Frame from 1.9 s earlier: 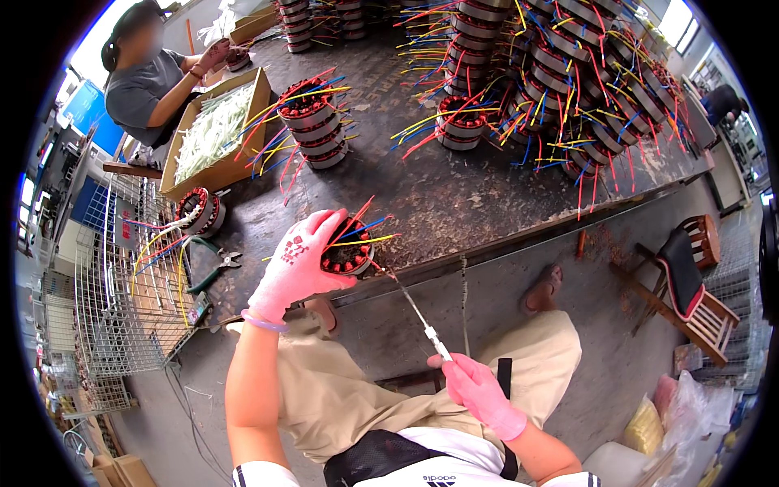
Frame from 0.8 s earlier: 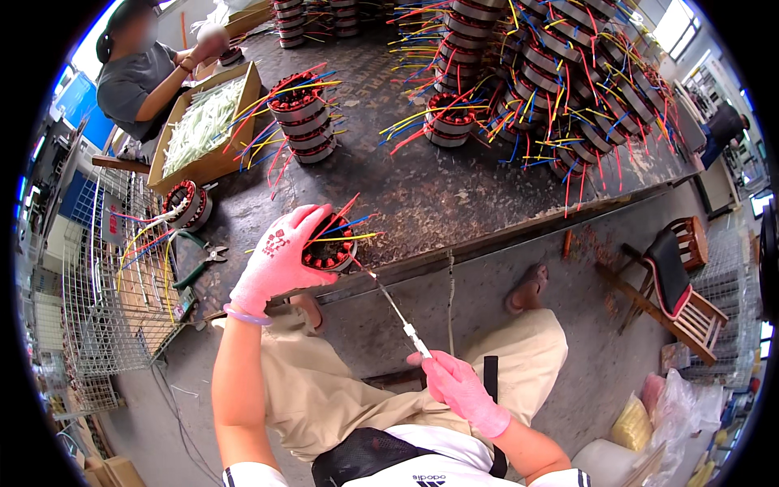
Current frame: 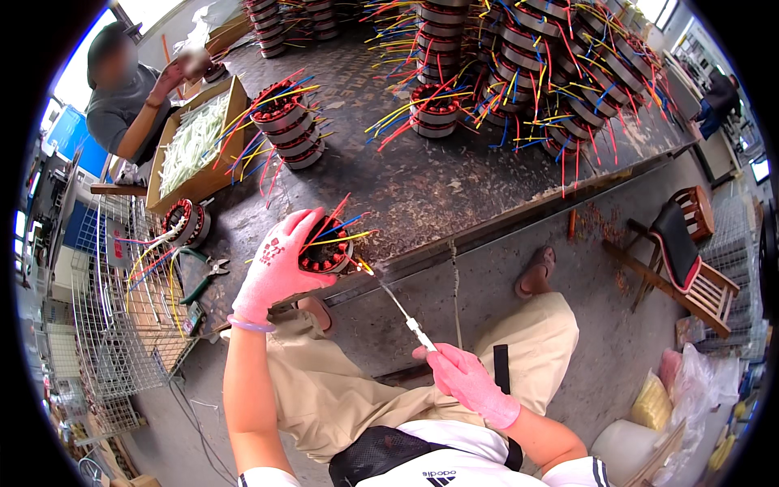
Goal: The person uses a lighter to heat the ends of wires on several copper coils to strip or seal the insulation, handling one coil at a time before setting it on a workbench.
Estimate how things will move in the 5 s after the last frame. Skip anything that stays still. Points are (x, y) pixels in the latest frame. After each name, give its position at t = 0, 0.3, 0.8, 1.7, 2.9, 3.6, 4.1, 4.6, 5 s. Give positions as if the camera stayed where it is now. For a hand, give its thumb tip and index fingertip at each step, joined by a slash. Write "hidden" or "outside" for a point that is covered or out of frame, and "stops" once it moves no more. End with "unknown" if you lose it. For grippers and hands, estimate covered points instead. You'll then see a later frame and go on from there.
left hand: (325, 281)/(318, 210) (326, 281)/(319, 210) (328, 279)/(320, 210) (325, 285)/(333, 217) (322, 286)/(321, 212) stops

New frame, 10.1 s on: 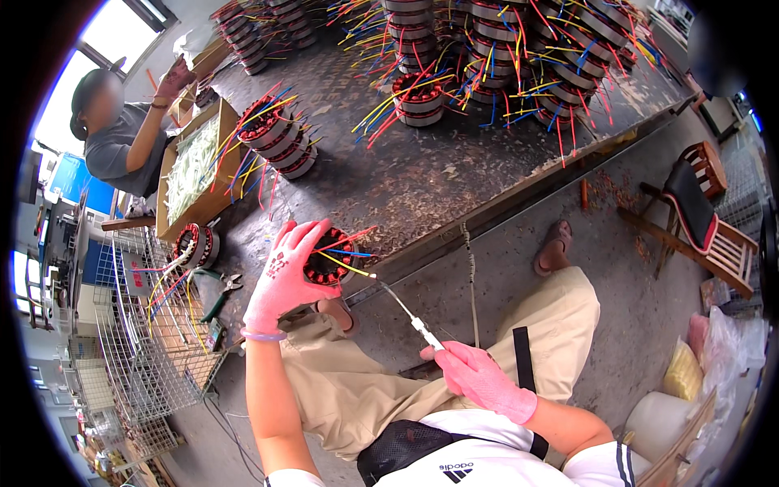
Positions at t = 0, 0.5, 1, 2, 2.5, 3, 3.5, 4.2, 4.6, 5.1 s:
white-handled gas torch lighter: (426, 334) (427, 334) (427, 333) (430, 321) stops
right hand: (439, 354)/(422, 359) (439, 354)/(423, 359) (440, 355)/(424, 359) (443, 342)/(425, 346) stops

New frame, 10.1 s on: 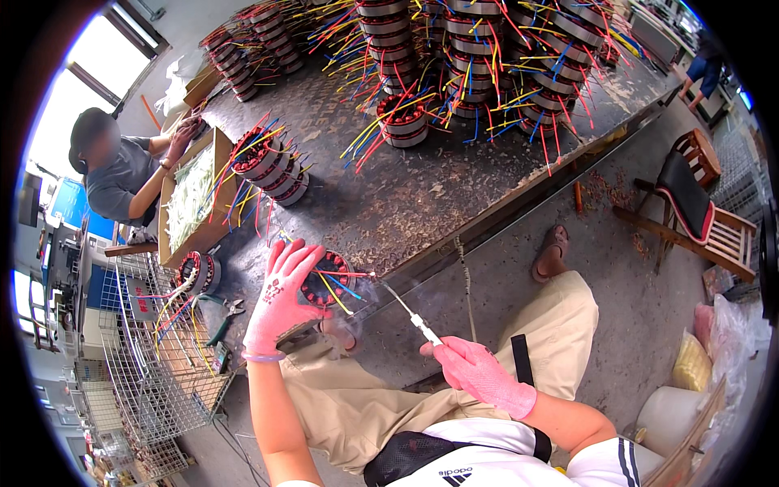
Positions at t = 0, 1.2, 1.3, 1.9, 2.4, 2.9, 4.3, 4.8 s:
copper coil stator with colored wires: (323, 279) hidden hidden (322, 279) (324, 285) (297, 316) (251, 137) (251, 138)
white-handled gas torch lighter: (425, 329) (426, 329) (426, 329) (424, 330) (454, 322) (507, 303) (507, 298) (505, 305)
right hand: (438, 349)/(422, 357) (437, 348)/(422, 355) (437, 348)/(422, 355) (436, 348)/(421, 355) (467, 343)/(448, 345) (519, 321)/(494, 324) (517, 319)/(493, 320) (519, 325)/(493, 326)

